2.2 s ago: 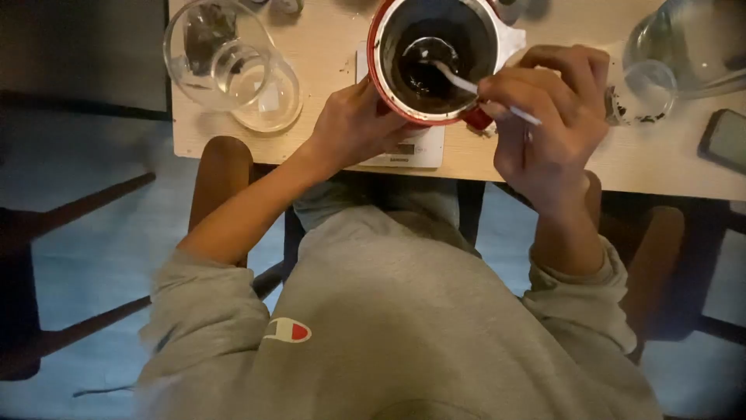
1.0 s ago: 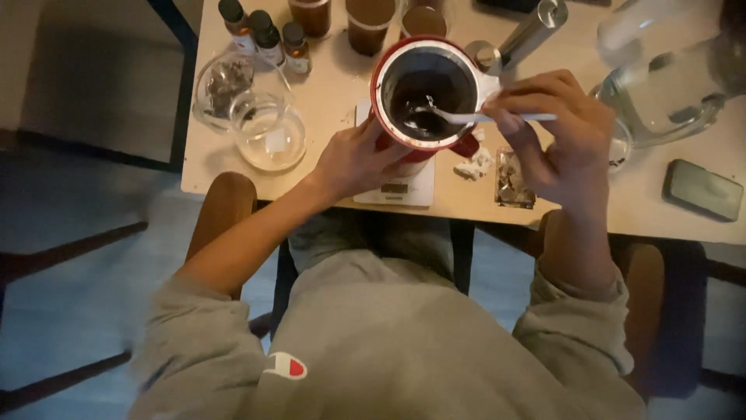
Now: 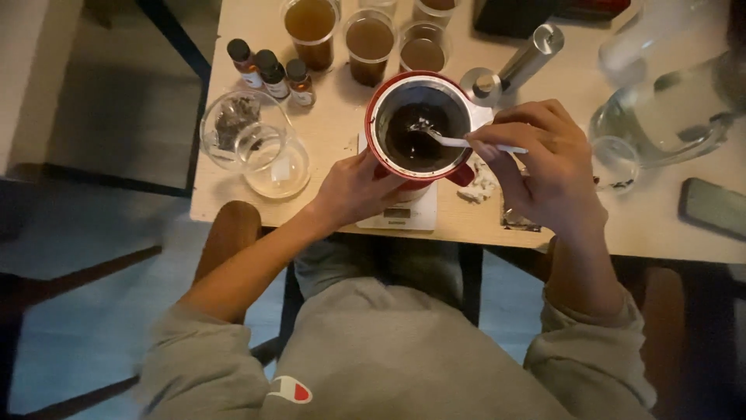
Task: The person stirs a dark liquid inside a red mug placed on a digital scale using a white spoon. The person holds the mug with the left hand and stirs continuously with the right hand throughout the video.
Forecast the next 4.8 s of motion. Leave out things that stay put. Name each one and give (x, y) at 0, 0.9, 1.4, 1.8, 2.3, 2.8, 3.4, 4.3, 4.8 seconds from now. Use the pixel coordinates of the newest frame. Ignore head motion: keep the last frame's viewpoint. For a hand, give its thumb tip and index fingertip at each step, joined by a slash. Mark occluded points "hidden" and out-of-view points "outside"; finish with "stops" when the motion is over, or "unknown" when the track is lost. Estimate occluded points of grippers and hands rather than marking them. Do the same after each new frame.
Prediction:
white plastic spoon: (466, 144) (455, 164) (475, 127) (480, 139) (467, 141) (463, 144) (446, 145) (473, 139) (444, 160)
right hand: (481, 143)/(478, 136) (479, 173)/(467, 157) (502, 146)/(491, 134) (530, 144)/(501, 139) (498, 132)/(473, 137) (479, 159)/(478, 148) (454, 168)/(453, 157) (497, 159)/(486, 152) (455, 178)/(454, 169)

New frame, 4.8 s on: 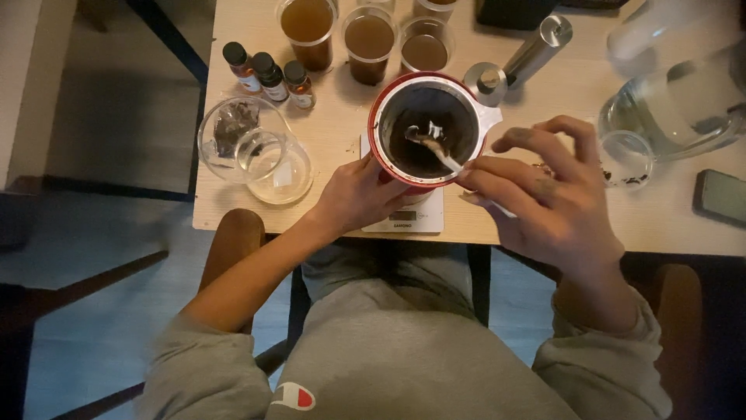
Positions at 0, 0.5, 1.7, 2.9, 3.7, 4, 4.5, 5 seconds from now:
white plastic spoon: (455, 167) (449, 178) (459, 173) (434, 165) (448, 172) (462, 159) (477, 144) (491, 140)
right hand: (467, 186)/(465, 175) (466, 192)/(467, 194) (461, 177)/(470, 179) (453, 180)/(442, 192) (475, 171)/(459, 186) (472, 171)/(476, 169) (504, 142)/(490, 140) (511, 140)/(507, 136)

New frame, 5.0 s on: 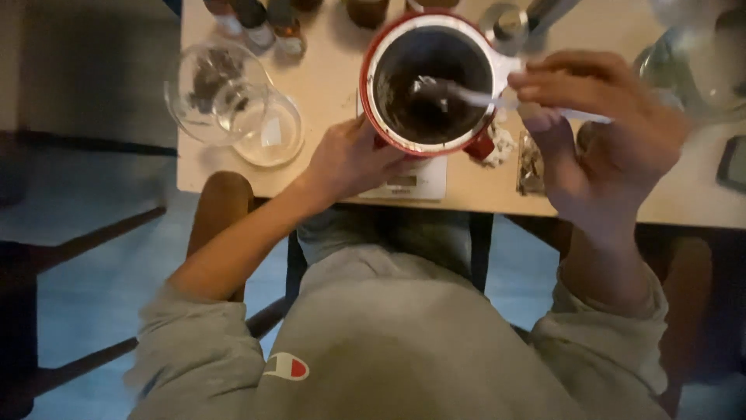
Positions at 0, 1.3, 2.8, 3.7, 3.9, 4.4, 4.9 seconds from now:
white plastic spoon: (504, 103) (481, 107) (457, 113) (470, 126) (478, 134) (467, 128) (469, 120)
left hand: (415, 157)/(408, 141) (414, 160)/(413, 136) (414, 143)/(398, 115) (412, 158)/(415, 129) (404, 159)/(409, 134) stops
right hand: (529, 103)/(523, 97) (498, 106)/(501, 103) (497, 129)/(486, 114) (485, 137)/(479, 124) (512, 135)/(489, 124) (488, 135)/(476, 123) (483, 124)/(483, 116)

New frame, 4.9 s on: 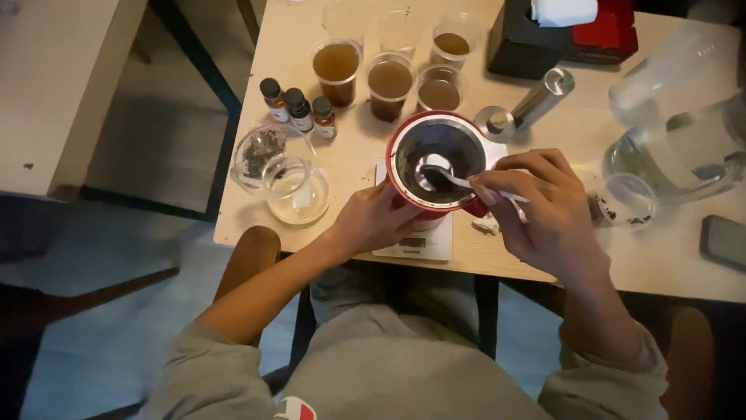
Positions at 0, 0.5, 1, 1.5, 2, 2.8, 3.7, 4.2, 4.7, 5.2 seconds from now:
white plastic spoon: (470, 184) (472, 185) (479, 186) (478, 185) (477, 179) (470, 206) (464, 189) stops
right hand: (481, 188)/(480, 182) (490, 190)/(476, 179) (495, 196)/(481, 185) (489, 187)/(478, 181) (490, 193)/(478, 181) (487, 222)/(474, 211) (471, 201)/(468, 198) (486, 197)/(470, 194) (512, 201)/(471, 187) (496, 200)/(470, 190)

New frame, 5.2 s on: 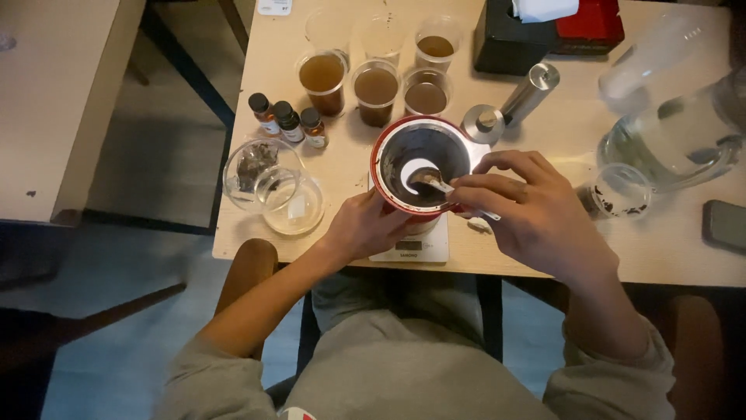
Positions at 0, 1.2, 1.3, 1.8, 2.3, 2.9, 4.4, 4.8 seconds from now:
white plastic spoon: (452, 191) (457, 200) (457, 195) (464, 181) (454, 192) (457, 192) (470, 194) (455, 189)
right hand: (483, 201)/(455, 193) (495, 195)/(462, 197) (480, 198)/(466, 194) (492, 186)/(473, 179) (486, 201)/(460, 190) (485, 202)/(460, 193) (497, 198)/(474, 192) (493, 193)/(460, 184)

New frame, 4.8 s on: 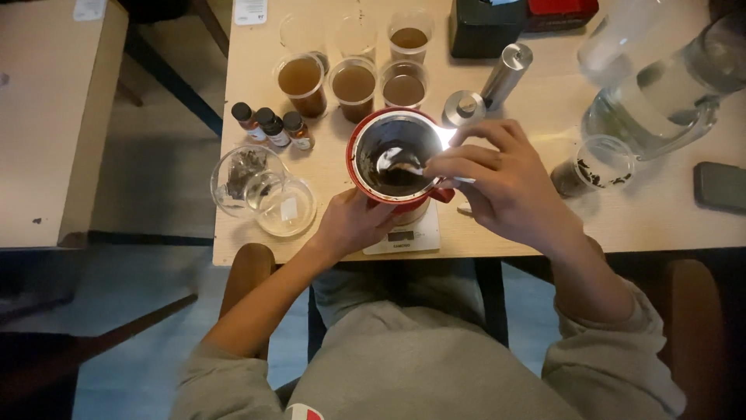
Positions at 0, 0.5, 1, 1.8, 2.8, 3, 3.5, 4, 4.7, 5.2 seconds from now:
white plastic spoon: (429, 174) (434, 157) (436, 177) (450, 149) (413, 198) (433, 195) (432, 181) (417, 191) (425, 167) (427, 165)
red mug with metal strainer: (396, 160) (403, 162) (406, 160) (409, 160) (406, 160) (407, 160) (406, 160) (416, 158) (413, 161) (410, 163)
left hand: (399, 215)/(400, 188) (399, 214)/(398, 197) stops
right hand: (467, 174)/(431, 169) (467, 154)/(439, 158) (461, 181)/(442, 178) (486, 151)/(454, 147) (418, 213)/(419, 204) (435, 209)/(438, 200) (455, 175)/(433, 183) (434, 195)/(423, 196) (444, 165)/(430, 169) (441, 167)/(435, 168)

